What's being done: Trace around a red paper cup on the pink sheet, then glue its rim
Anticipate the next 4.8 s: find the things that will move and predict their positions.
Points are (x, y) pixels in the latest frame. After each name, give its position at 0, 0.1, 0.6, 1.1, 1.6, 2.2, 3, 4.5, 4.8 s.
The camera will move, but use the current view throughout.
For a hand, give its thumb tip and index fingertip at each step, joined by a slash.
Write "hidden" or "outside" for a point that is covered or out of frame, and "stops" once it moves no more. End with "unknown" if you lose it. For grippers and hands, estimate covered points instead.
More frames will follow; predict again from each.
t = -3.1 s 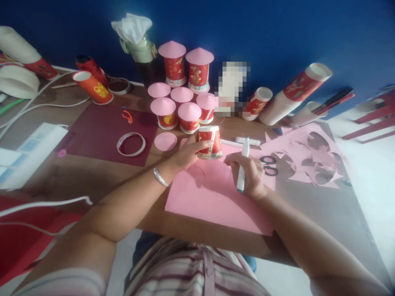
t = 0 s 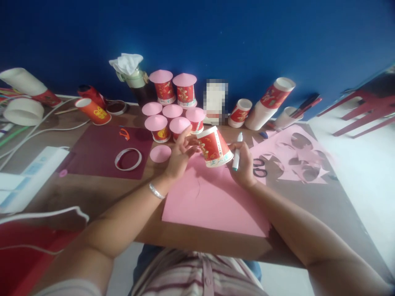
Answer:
red paper cup: (214, 146) (215, 145) (229, 135) (212, 148) (200, 153) (204, 152) (196, 145) (209, 149) (206, 154)
white pen with teal end: (238, 152) (237, 150) (249, 144) (237, 151) (228, 165) (226, 161) (244, 157) (234, 153) (229, 155)
left hand: (198, 145)/(194, 128) (191, 139)/(194, 130) (203, 146)/(206, 152) (204, 151)/(207, 141) (192, 145)/(203, 143) (198, 154)/(209, 140) (188, 142)/(206, 139) (196, 144)/(212, 148) (207, 161)/(212, 150)
right hand: (225, 154)/(230, 153) (226, 153)/(231, 153) (238, 144)/(242, 143) (227, 153)/(227, 151) (213, 166)/(213, 164) (220, 161)/(216, 164) (234, 149)/(223, 144) (211, 171)/(223, 142) (209, 172)/(216, 147)

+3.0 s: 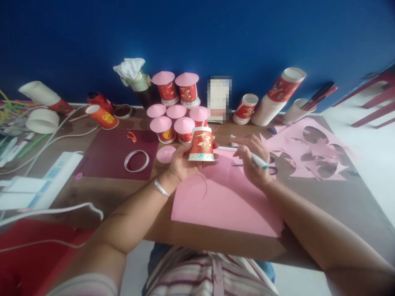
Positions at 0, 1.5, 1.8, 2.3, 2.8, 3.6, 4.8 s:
red paper cup: (202, 145) (215, 148) (212, 153) (209, 150) (210, 150) (217, 153) (217, 152)
white pen with teal end: (252, 155) (241, 151) (236, 153) (253, 158) (251, 163) (232, 152) (237, 151)
left hand: (193, 142)/(211, 138) (202, 143)/(218, 146) (214, 161)/(218, 149) (217, 160)/(214, 149) (223, 164)/(212, 147) (232, 173)/(222, 146) (220, 166)/(219, 148)
right hand: (241, 147)/(230, 142) (218, 170)/(230, 140) (216, 172)/(222, 146) (239, 154)/(230, 148) (236, 157)/(234, 150) (214, 163)/(226, 139) (220, 162)/(229, 139)

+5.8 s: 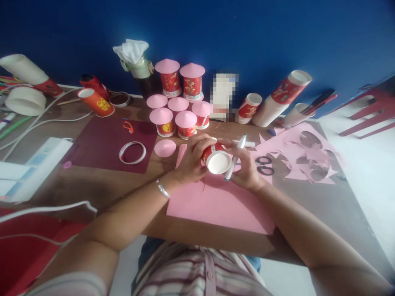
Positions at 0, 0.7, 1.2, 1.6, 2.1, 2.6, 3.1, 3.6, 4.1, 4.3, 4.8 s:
red paper cup: (215, 157) (209, 143) (213, 146) (214, 146) (214, 147) (212, 145) (211, 145) (210, 144) (209, 144) stops
white pen with teal end: (235, 158) (253, 158) (237, 173) (227, 174) (225, 172) (230, 170) (234, 169) (239, 164) (240, 165) (239, 168) (238, 170)
left hand: (216, 158)/(215, 141) (222, 158)/(215, 146) (223, 164)/(214, 146) (225, 165)/(214, 149) (226, 164)/(213, 151) (223, 163)/(214, 147) (222, 162)/(216, 147) (222, 159)/(216, 144) (220, 159)/(215, 148) (217, 156)/(214, 149) (216, 156)/(214, 151)
right hand: (216, 169)/(223, 153) (243, 153)/(233, 142) (222, 162)/(223, 164) (218, 165)/(214, 164) (217, 164)/(212, 162) (220, 162)/(216, 159) (224, 159)/(221, 159) (229, 155)/(227, 155) (228, 155)/(227, 157) (225, 157)/(226, 160) (226, 159)/(226, 163)

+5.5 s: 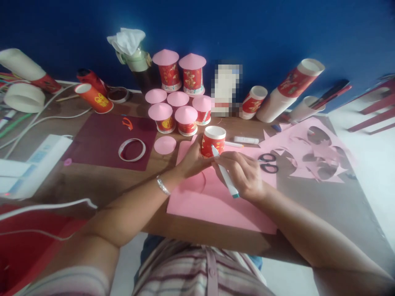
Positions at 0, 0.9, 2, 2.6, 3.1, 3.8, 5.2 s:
white pen with teal end: (225, 173) (223, 174) (232, 168) (237, 168) (240, 170) (240, 167) (240, 167)
left hand: (226, 158)/(213, 144) (224, 157)/(211, 142) (223, 152)/(213, 142) (219, 151)/(213, 144) stops
right hand: (218, 164)/(214, 161) (216, 166)/(211, 163) (226, 157)/(221, 156) (228, 157)/(224, 157) (228, 159)/(225, 158) (228, 157)/(225, 155) (229, 156)/(225, 153)

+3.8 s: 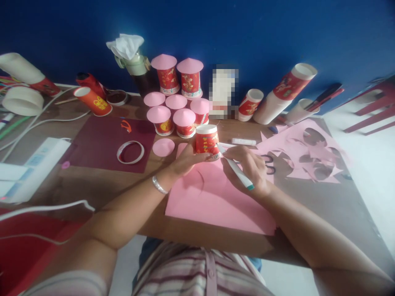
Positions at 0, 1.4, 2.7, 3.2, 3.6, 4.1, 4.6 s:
right hand: (225, 159)/(222, 157) (227, 158)/(222, 155) (221, 164)/(217, 162) (227, 155)/(223, 153) (226, 155)/(223, 153) (222, 162)/(218, 160) (220, 165)/(216, 163)

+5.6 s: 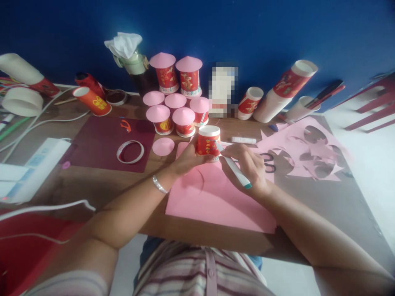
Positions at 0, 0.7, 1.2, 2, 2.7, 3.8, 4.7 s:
white pen with teal end: (235, 168) (229, 172) (233, 172) (231, 169) (228, 173) (228, 171) (231, 173)
left hand: (218, 156)/(214, 146) (216, 157)/(211, 140) stops
right hand: (226, 157)/(218, 155) (219, 163)/(215, 162) (222, 162)/(218, 162) (221, 162)/(217, 159) (219, 165)/(215, 165) (220, 163)/(214, 160) (221, 163)/(217, 163)

